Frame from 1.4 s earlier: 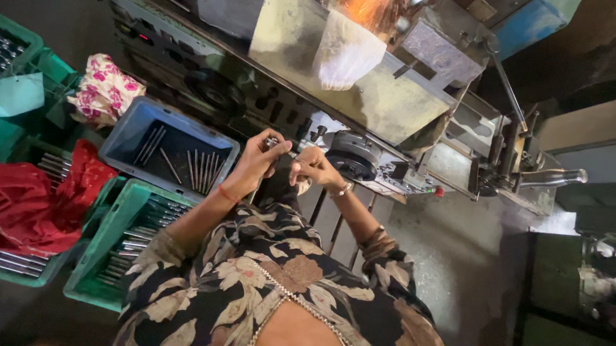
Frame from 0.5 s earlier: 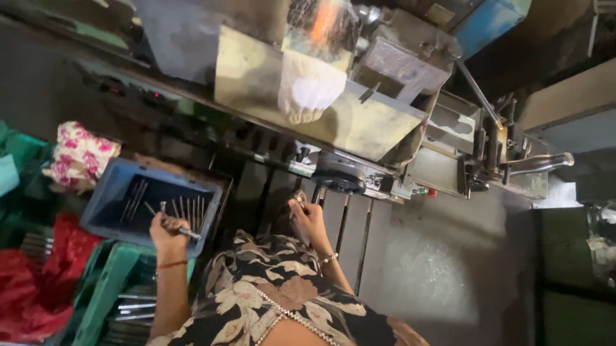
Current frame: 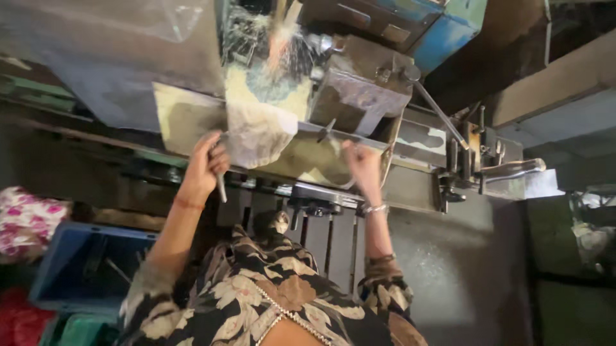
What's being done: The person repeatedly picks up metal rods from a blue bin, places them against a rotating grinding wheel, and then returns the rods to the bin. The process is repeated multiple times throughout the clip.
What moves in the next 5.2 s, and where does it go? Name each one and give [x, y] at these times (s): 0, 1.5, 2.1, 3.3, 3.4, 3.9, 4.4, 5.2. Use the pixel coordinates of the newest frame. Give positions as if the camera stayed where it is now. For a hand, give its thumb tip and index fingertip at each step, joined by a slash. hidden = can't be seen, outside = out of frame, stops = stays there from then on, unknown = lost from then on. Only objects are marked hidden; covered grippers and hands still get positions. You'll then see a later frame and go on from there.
steel rod: [219, 178] [279, 74] [279, 74] [289, 46] [289, 48] [271, 44] [273, 41] [279, 26]
steel rod: hidden hidden hidden [285, 36] [283, 36] [265, 37] [266, 34] [216, 105]
ring-shaped metal drive clamp: hidden hidden hidden [276, 27] [271, 30] [252, 33] [251, 32] [258, 18]
ring-shaped metal drive clamp: hidden hidden hidden [263, 25] [260, 28] [239, 38] [240, 37] [206, 121]
left hand: [216, 135]/[213, 141] [276, 31]/[272, 34] [275, 33]/[273, 34] [295, 25]/[278, 16] [290, 27]/[273, 19] [273, 27]/[249, 20] [268, 20]/[247, 19] [227, 119]/[222, 131]
right hand: [346, 144]/[353, 161] [469, 136]/[464, 147] [470, 136]/[463, 151] [472, 135]/[466, 145] [472, 135]/[465, 146] [473, 135]/[465, 144] [464, 146]/[465, 152] [375, 215]/[369, 217]

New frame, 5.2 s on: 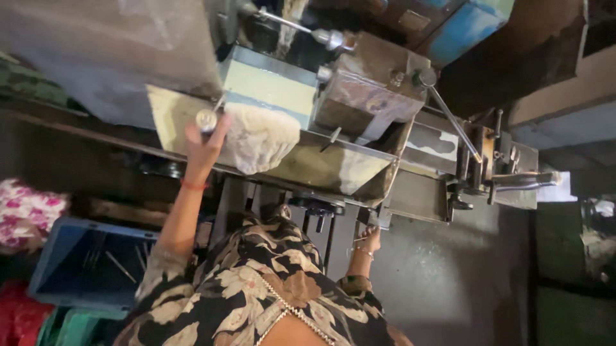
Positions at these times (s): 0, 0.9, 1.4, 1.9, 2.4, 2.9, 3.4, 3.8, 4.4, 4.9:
steel rod: [214, 111] [130, 261] [103, 288] [176, 274] [173, 279] [173, 279] [173, 279] hidden hidden hidden
steel rod: hidden hidden hidden hidden hidden hidden [123, 289] [195, 232] [201, 230] [209, 246]
ring-shaped metal drive clamp: [206, 120] [148, 237] [129, 254] [164, 214] [249, 216] [245, 227] [240, 224] [206, 217] [207, 215] [215, 236]
left hand: [228, 119]/[223, 131] [162, 216]/[161, 234] [131, 225]/[142, 237] [201, 236]/[197, 236] [146, 291]/[144, 290] [163, 294]/[158, 287] [93, 303]/[96, 292] [201, 221]/[205, 222] [217, 224]/[203, 208] [227, 243]/[214, 232]
right hand: [376, 217]/[371, 218] [177, 208]/[179, 219] [149, 238]/[147, 230] [190, 209]/[189, 203] [266, 219]/[266, 213] [264, 228]/[263, 223] [258, 225]/[256, 220] [234, 214]/[229, 210] [234, 224]/[233, 216] [242, 213]/[239, 232]

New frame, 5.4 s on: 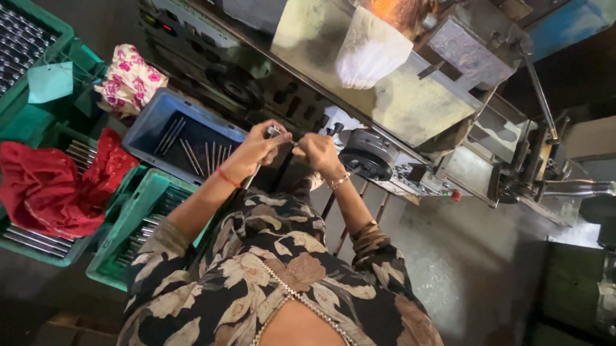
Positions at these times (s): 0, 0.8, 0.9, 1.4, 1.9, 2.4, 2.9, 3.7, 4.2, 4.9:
steel rod: [258, 163] [272, 166] [267, 169] [277, 169] [273, 170] [269, 90] [374, 19] [374, 20] [375, 17] [381, 12]
ring-shaped metal drive clamp: [273, 132] [287, 135] [287, 137] [293, 140] [290, 143] [270, 89] outside hidden hidden hidden
steel tailstock lever: [541, 97] [541, 97] [541, 97] [541, 97] [541, 97] [541, 97] [541, 97] [526, 89] stops
small metal tightening key: [295, 145] [311, 148] [308, 157] [315, 161] [310, 166] hidden hidden hidden hidden hidden
left hand: [290, 137]/[284, 137] [303, 142]/[297, 142] [301, 143]/[297, 143] [307, 145]/[301, 147] [303, 148]/[298, 149] [283, 99]/[276, 87] outside outside outside outside
right hand: [291, 152]/[303, 147] [303, 158]/[315, 154] [301, 167]/[313, 166] [313, 175]/[324, 176] [303, 173]/[322, 177] [409, 123]/[415, 130] [548, 120]/[549, 129] [536, 140]/[523, 151] [539, 141]/[523, 152] [543, 139]/[527, 147]

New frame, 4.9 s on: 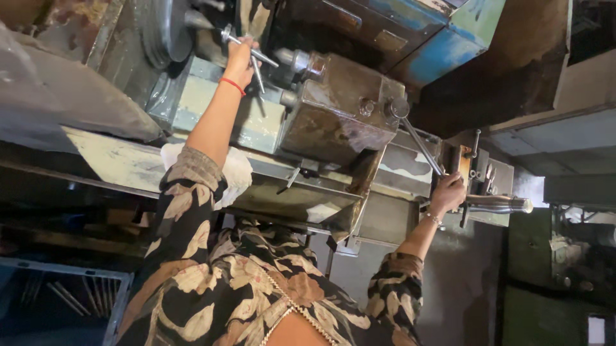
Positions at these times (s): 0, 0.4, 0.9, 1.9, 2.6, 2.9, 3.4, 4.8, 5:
steel rod: [251, 50] [262, 45] [251, 53] [237, 43] [232, 40] [232, 43] [222, 95] [94, 277] [108, 282]
steel rod: [257, 71] [271, 47] [259, 52] [245, 39] [242, 37] [241, 36] [242, 42] hidden hidden
ring-shaped metal drive clamp: [227, 34] [237, 22] [228, 31] [209, 33] [206, 31] [206, 31] [211, 66] [94, 276] [108, 279]
ring-shaped metal drive clamp: hidden [252, 25] [240, 30] [218, 28] [215, 26] [215, 26] [217, 33] hidden hidden
steel tailstock lever: [422, 146] [422, 146] [424, 147] [420, 153] [415, 150] [432, 166] stops
left hand: [259, 24]/[254, 20] [271, 20]/[256, 8] [258, 26]/[243, 16] [237, 13]/[214, 10] [233, 7]/[208, 4] [229, 3]/[212, 4] [236, 74]/[230, 89] [110, 251]/[108, 271] [128, 255]/[113, 275]
right hand: [461, 166]/[450, 172] [464, 165]/[455, 174] [466, 166]/[453, 173] [448, 183]/[444, 186] [431, 175]/[433, 186] [423, 190]/[450, 190] [346, 235]/[352, 229] [123, 246]/[123, 256] [126, 247]/[120, 255]

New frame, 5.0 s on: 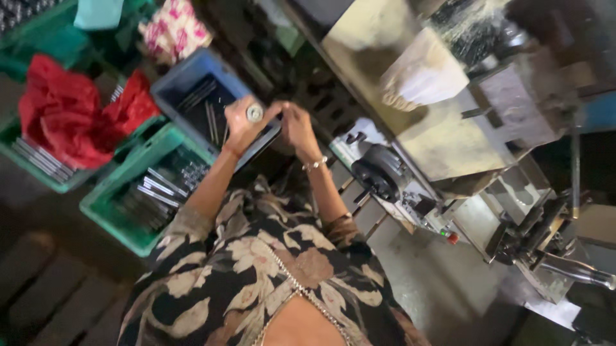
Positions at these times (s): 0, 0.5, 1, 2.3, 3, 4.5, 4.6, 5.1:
steel rod: [253, 114] [248, 97] [250, 147] hidden hidden hidden hidden hidden
ring-shaped metal drive clamp: [254, 113] [248, 93] [346, 122] [344, 170] [322, 149] [334, 120] [329, 118] [320, 132]
left hand: [279, 105]/[259, 112] [264, 85]/[262, 95] [259, 142]/[259, 135] [236, 154]/[249, 143] [176, 172]/[176, 174] [309, 118]/[309, 106] [313, 117]/[320, 108] [328, 147]/[328, 129]
right hand: [283, 97]/[270, 102] [268, 89]/[266, 82] [364, 140]/[365, 136] [354, 183]/[354, 180] [333, 161]/[333, 157] [348, 141]/[348, 134] [344, 139]/[344, 132] [342, 152]/[332, 149]

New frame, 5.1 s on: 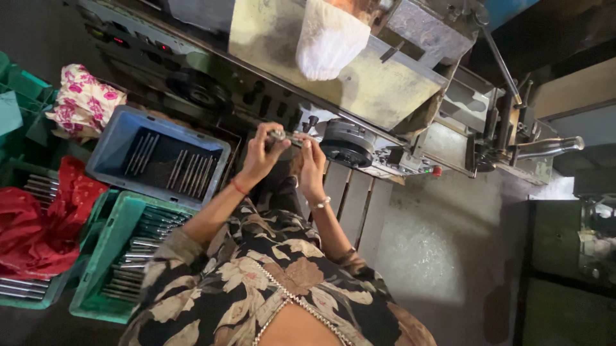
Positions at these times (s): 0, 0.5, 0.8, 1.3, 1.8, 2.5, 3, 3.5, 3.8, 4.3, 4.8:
steel rod: [271, 140] [262, 157] [272, 141] [283, 142] [290, 137] [348, 48] [332, 5] [334, 1] [334, 2] outside outside
ring-shaped metal drive clamp: [277, 136] [278, 128] [281, 129] [291, 131] [305, 113] [372, 17] hidden hidden hidden outside outside
steel tailstock lever: [501, 64] [501, 64] [501, 64] [501, 64] [501, 64] [501, 64] [475, 78] [473, 88] stops
small metal tightening key: hidden [302, 142] [304, 139] [313, 144] [328, 137] hidden hidden hidden hidden hidden hidden
left hand: [290, 145]/[282, 129] [294, 134]/[288, 133] [300, 135]/[292, 130] [309, 137]/[302, 132] [320, 123]/[315, 119] [381, 13]/[375, 17] outside outside outside outside outside
right hand: [306, 144]/[296, 145] [304, 144]/[307, 147] [304, 144]/[307, 141] [311, 146]/[308, 144] [324, 145]/[324, 156] [427, 71]/[432, 84] [498, 100]/[489, 117] [497, 111]/[488, 129] [501, 109]/[492, 124] [508, 108]/[500, 119] [506, 109]/[498, 123]

